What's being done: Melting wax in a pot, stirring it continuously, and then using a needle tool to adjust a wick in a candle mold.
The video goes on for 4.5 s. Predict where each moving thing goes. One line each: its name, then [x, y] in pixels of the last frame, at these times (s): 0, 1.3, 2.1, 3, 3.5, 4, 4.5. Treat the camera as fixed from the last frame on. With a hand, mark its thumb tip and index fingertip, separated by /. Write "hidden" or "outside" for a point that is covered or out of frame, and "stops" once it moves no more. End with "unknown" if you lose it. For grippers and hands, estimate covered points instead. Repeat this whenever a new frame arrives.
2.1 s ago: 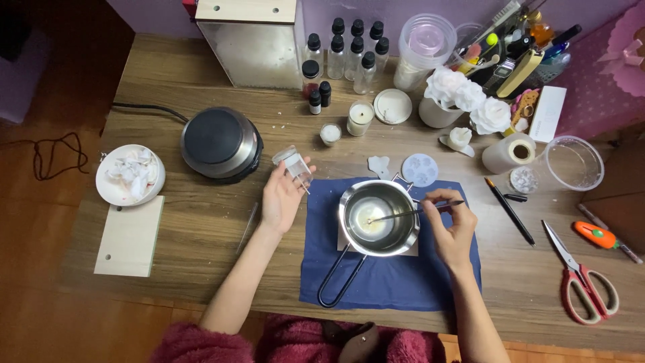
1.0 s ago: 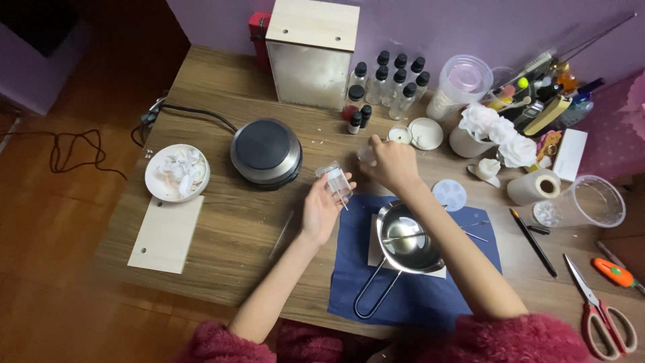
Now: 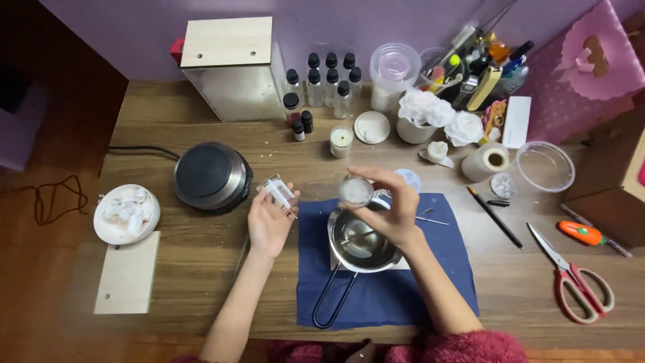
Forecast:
small glass of white wax: [355, 192] [353, 223] [351, 230] [347, 231] [344, 209] [351, 212] [344, 221]
right hand: [341, 201]/[362, 172] [337, 238]/[355, 228] [337, 242]/[347, 218] [347, 249]/[343, 235] [361, 202]/[336, 180] [367, 191]/[337, 196] [332, 249]/[347, 219]

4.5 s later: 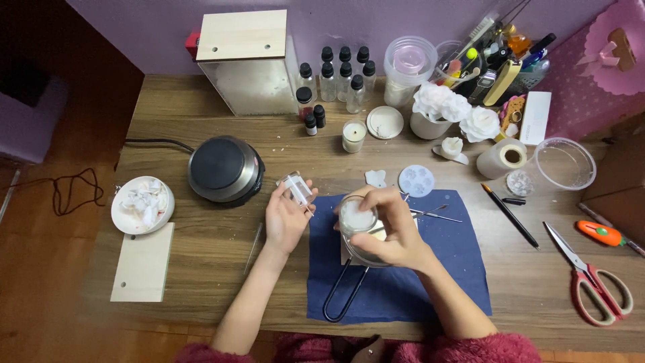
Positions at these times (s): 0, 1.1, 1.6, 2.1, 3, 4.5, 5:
long metal stirring spoon: [429, 212] [429, 212] [429, 212] [429, 212] [395, 228] [416, 228] [419, 225]
glass candle jar with long wick: [297, 189] [295, 190] [289, 188] [296, 209] [298, 217] [315, 197] [318, 195]
small glass of white wax: [357, 217] [332, 143] [316, 153] stops
left hand: [282, 183]/[297, 179] [276, 183]/[305, 178] [266, 181]/[300, 177] [270, 215]/[300, 189] [273, 218]/[301, 192] [328, 210]/[311, 186] [326, 211]/[299, 174]
right hand: [344, 244]/[360, 214] [331, 156]/[327, 132] [320, 165]/[314, 141] [412, 190]/[418, 167] [416, 222]/[418, 202] [431, 226]/[423, 225] [433, 223]/[425, 221]

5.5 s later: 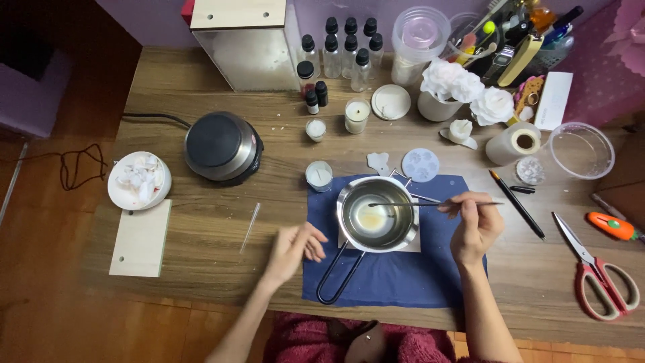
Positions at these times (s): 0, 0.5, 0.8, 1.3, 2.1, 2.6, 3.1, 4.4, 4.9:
steel melting pot with black handle: [376, 214] [378, 213] [382, 222] [364, 212] [368, 206] [390, 166] [388, 158] stops
long metal stirring spoon: [435, 204] [440, 192] [471, 181] [457, 193] [485, 190] [502, 171] [453, 172] [488, 168] [482, 172]
left hand: [310, 224]/[325, 239] [357, 273]/[368, 273] [356, 285]/[363, 283] [337, 293]/[347, 284] [343, 284]/[353, 277] [371, 232]/[377, 225] [374, 224]/[378, 216] [369, 218]/[375, 209] [365, 226]/[373, 218]
right hand: [469, 198]/[453, 202] [472, 184]/[464, 193] [506, 207]/[502, 207] [485, 219]/[477, 212] [525, 212]/[510, 207] [533, 166]/[510, 171] [475, 170]/[457, 176] [517, 163]/[494, 169] [499, 169]/[481, 173]

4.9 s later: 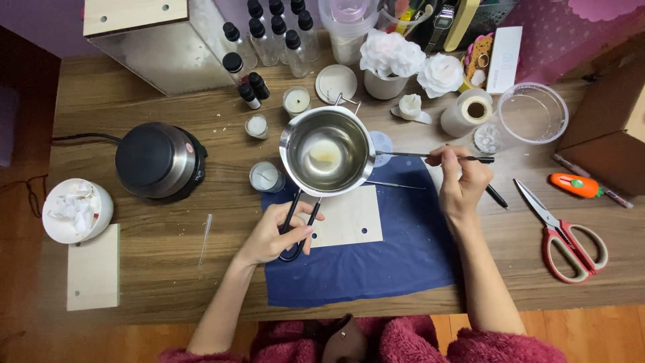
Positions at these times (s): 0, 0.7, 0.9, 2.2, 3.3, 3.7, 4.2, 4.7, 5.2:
steel melting pot with black handle: [326, 151] [322, 151] [319, 151] [303, 160] [316, 163] [359, 166] [406, 150] [466, 157] [458, 173]
long metal stirring spoon: [428, 155] [412, 169] [426, 199] [412, 187] [349, 245] [353, 251] stops
left hand: [314, 229]/[324, 219] [313, 231]/[323, 220] [309, 233]/[320, 223] [294, 244]/[305, 234] [309, 248]/[319, 239] [361, 253]/[369, 240] [410, 237]/[395, 253] [372, 173]/[384, 135] [376, 167]/[387, 142]
right hand: [448, 148]/[432, 154] [432, 175]/[421, 176] [447, 201]/[424, 199] [432, 208]/[425, 200] [363, 262]/[359, 246] [387, 236]/[369, 227] [393, 206]/[383, 202] [456, 217]/[442, 206] [451, 232]/[440, 228]

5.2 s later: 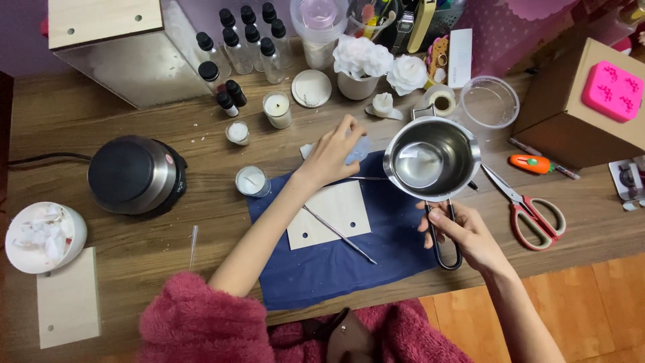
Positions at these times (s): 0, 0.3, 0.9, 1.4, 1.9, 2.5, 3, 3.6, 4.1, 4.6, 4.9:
steel melting pot with black handle: [431, 158] [431, 162] [406, 182] [398, 183] [395, 184] [389, 185] [389, 185] [386, 184] [386, 184] [398, 178] [395, 182]
round pale blue silicone mold: [357, 149] [358, 174] [345, 201] stops
left hand: [355, 162]/[364, 137] [350, 168]/[355, 148] [343, 223]/[341, 191] [341, 219]/[332, 206] [340, 218]/[333, 200] [340, 218]/[332, 207] [340, 218]/[329, 210] stops
right hand: [431, 214]/[420, 211] [430, 218]/[419, 210] [415, 235]/[408, 232] [402, 235]/[399, 236] [399, 238]/[400, 244] [398, 236]/[404, 246] [397, 236]/[406, 246] [399, 235]/[409, 247] [399, 235]/[408, 246] stops

